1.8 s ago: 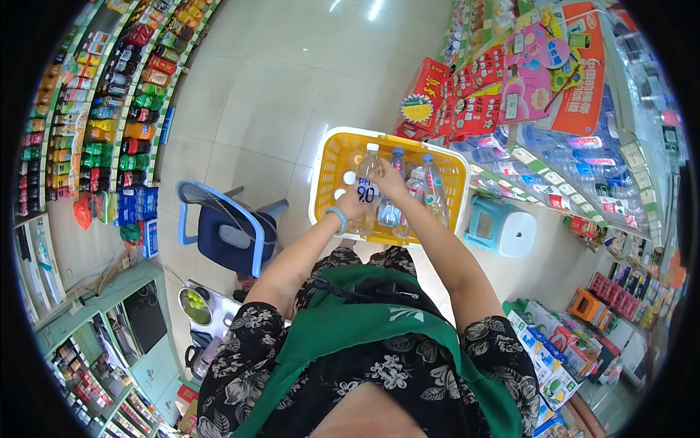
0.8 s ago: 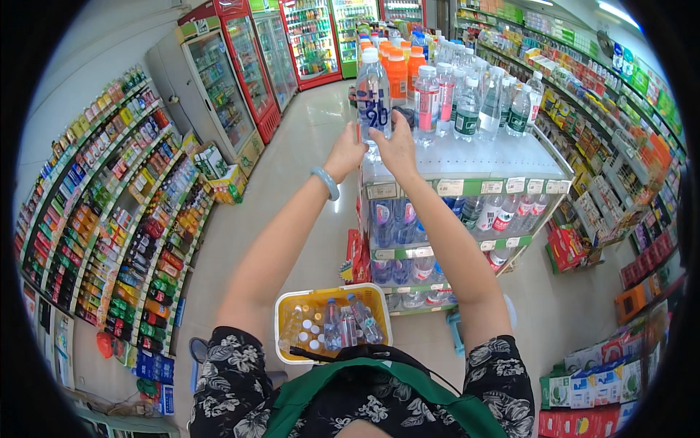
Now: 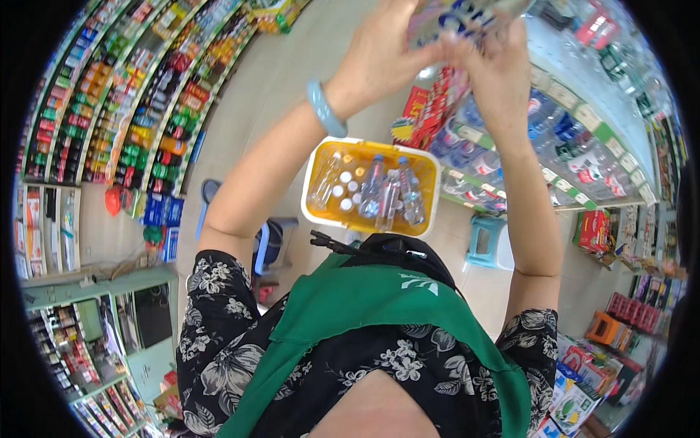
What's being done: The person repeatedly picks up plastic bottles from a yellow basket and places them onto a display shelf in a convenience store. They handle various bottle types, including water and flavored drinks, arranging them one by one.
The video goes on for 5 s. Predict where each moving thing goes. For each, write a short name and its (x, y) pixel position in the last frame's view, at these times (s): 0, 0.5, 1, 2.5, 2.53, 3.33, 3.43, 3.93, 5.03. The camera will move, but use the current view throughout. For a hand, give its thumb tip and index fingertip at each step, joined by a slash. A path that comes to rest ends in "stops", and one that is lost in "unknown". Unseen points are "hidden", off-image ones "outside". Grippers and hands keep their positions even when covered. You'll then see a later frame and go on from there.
clear pH 9.0 water bottle: (459, 22) (346, 180) (347, 184) (337, 182) stops
clear pH 9.0 water bottle: hidden hidden hidden outside outside (358, 192) stops
dark gray cloth: (545, 11) (545, 11) (545, 11) (545, 11) (545, 11) (545, 11) (545, 11) (545, 11) (523, 40)
left hand: (449, 54)/outside (351, 194)/(346, 179) (349, 199)/(346, 190) outside outside (361, 203)/(353, 199) (360, 206)/(350, 203) (380, 157)/(379, 145) (500, 25)/(504, 26)
right hand: (444, 38)/(485, 1) (344, 187)/(352, 181) (346, 198)/(352, 192) outside outside (361, 197)/(364, 197) (359, 201)/(363, 202) (376, 175)/(377, 154) (518, 39)/(516, 46)

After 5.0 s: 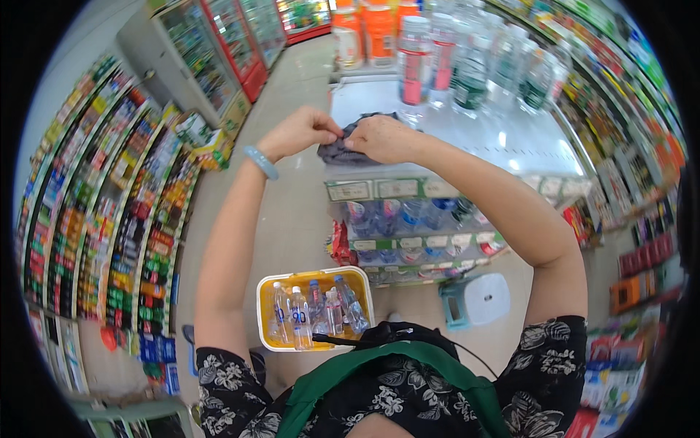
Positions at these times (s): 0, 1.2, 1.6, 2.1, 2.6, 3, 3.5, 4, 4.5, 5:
dark gray cloth: (355, 142) (543, 136) (532, 161) (350, 137) (359, 85) (364, 78) stops
left hand: (330, 140)/(337, 137) (532, 140)/(537, 137) (515, 159)/(518, 155) (334, 144)/(335, 135) (339, 104)/(341, 96) (341, 97)/(341, 86) (318, 152)/(312, 133) (306, 301)/(302, 291) (319, 327)/(299, 321) (322, 331)/(306, 323)
right hand: (348, 147)/(355, 150) (546, 142)/(539, 135) (536, 162)/(527, 156) (361, 140)/(360, 137) (367, 115)/(364, 105) (365, 108)/(362, 87) (428, 167)/(408, 151) (380, 304)/(369, 299) (319, 325)/(321, 320) (306, 320)/(324, 316)

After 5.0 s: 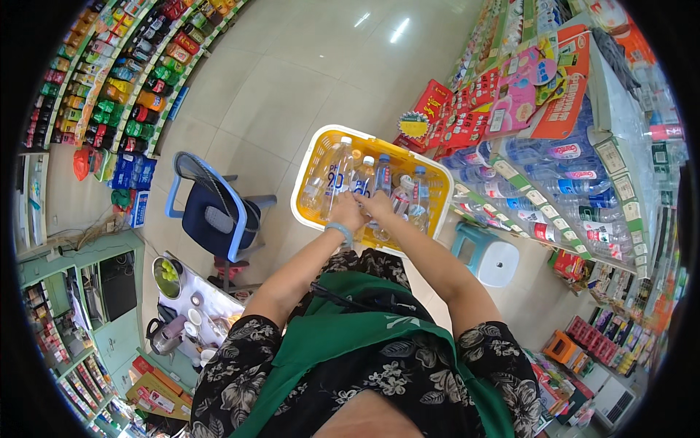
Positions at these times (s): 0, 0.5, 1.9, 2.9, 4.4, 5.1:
clear pH 9.0 water bottle: (337, 175) (337, 175) hidden (341, 177) (649, 75) hidden
clear pH 9.0 water bottle: (362, 187) (441, 73) hidden hidden hidden hidden
left hand: (370, 219)/(353, 200) (424, 145)/(414, 83) (589, 65)/(589, 50) (342, 199)/(332, 188) (595, 100)/(593, 37) (589, 87)/(599, 48)
right hand: (354, 196)/(373, 199) (413, 87)/(439, 84) unknown

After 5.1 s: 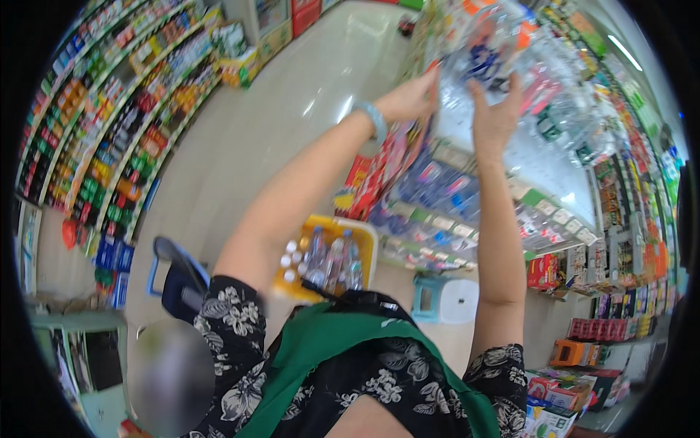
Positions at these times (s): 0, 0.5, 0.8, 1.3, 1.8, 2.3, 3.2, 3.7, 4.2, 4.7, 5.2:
clear pH 9.0 water bottle: hidden hidden (275, 251) (275, 252) (289, 195) (522, 69) (489, 83) (481, 77) hidden hidden hidden
left hand: (444, 112)/(449, 73) (303, 227)/(304, 216) (276, 272)/(272, 256) (279, 256)/(269, 250) (273, 247)/(262, 204) (460, 118)/(468, 79) (456, 60)/(455, 57) (448, 61)/(468, 69) (413, 137)/(415, 128) (322, 270)/(307, 268) (314, 263)/(313, 264)
right hand: (474, 86)/(517, 76) (302, 225)/(303, 219) (282, 267)/(282, 272) (282, 251)/(277, 260) (285, 195)/(294, 194) (489, 92)/(526, 72) (533, 94)/(505, 86) (510, 84)/(481, 74) (441, 181)/(444, 171) (325, 271)/(328, 272) (316, 263)/(322, 264)

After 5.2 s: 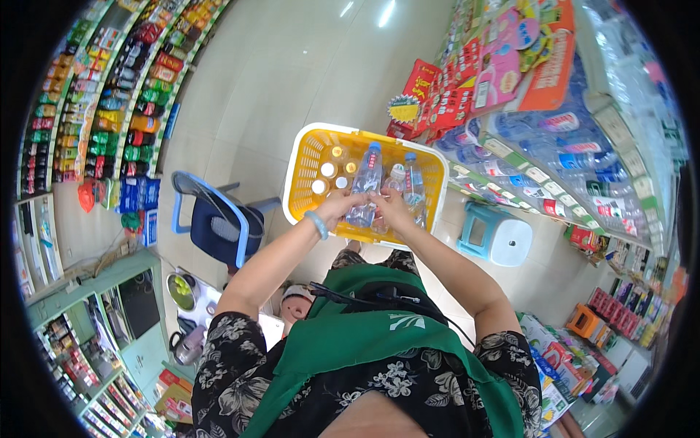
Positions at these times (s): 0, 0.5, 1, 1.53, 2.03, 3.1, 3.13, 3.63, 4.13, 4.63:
blue-capped water bottle with red label: (365, 185) (621, 210) hidden hidden hidden hidden hidden hidden hidden hidden
blue-capped water bottle with red label: (415, 192) (415, 192) (415, 192) (415, 192) (415, 192) (418, 196) (418, 196) (408, 197) (486, 175) hidden
pink-label drink bottle with white cap: (392, 188) (392, 188) (392, 188) (392, 188) (392, 188) (392, 198) (392, 198) (387, 191) (397, 217) (397, 217)
left hand: (368, 196)/(366, 195) (539, 225)/(574, 163) (640, 141)/(653, 92) (627, 89)/(624, 44) (573, 172)/(576, 160) (388, 200)/(390, 192) (388, 199)/(390, 194) (397, 205)/(397, 196) (475, 230)/(475, 179) (641, 218)/(663, 169)
right hand: (371, 195)/(376, 194) (551, 231)/(589, 179) unknown

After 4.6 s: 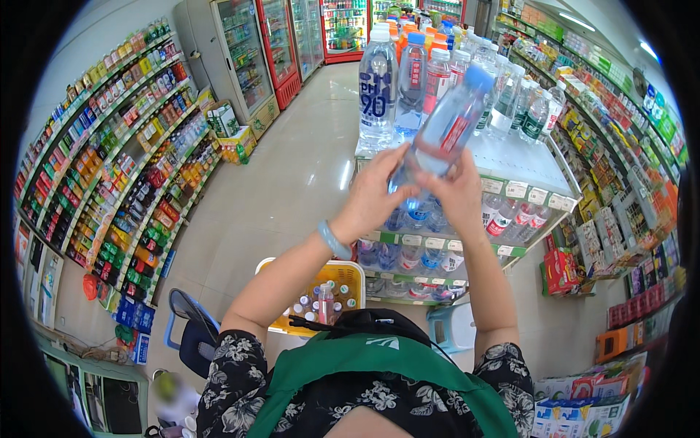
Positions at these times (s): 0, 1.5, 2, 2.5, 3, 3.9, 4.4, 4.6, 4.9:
blue-capped water bottle with red label: (443, 134) (416, 97) (416, 97) (416, 97) (416, 97) (416, 97) (416, 97) (416, 97) hidden
pink-label drink bottle with white cap: (325, 304) (325, 304) (325, 304) (329, 307) (351, 253) (460, 102) (439, 87) (446, 96) hidden
left hand: (414, 190)/(407, 152) (388, 160)/(366, 130) (330, 281)/(329, 274) (329, 317)/(326, 305) (348, 289)/(346, 268) (449, 166)/(435, 127) (439, 148)/(431, 115) (446, 147)/(445, 119) (395, 219)/(395, 215)
right hand: (419, 176)/(441, 140) (424, 146)/(446, 126) (332, 285)/(332, 276) (323, 305)/(333, 289) (348, 265)/(360, 242) (440, 122)/(462, 107) (422, 108)/(446, 91) (436, 109)/(456, 93) (395, 206)/(396, 201)

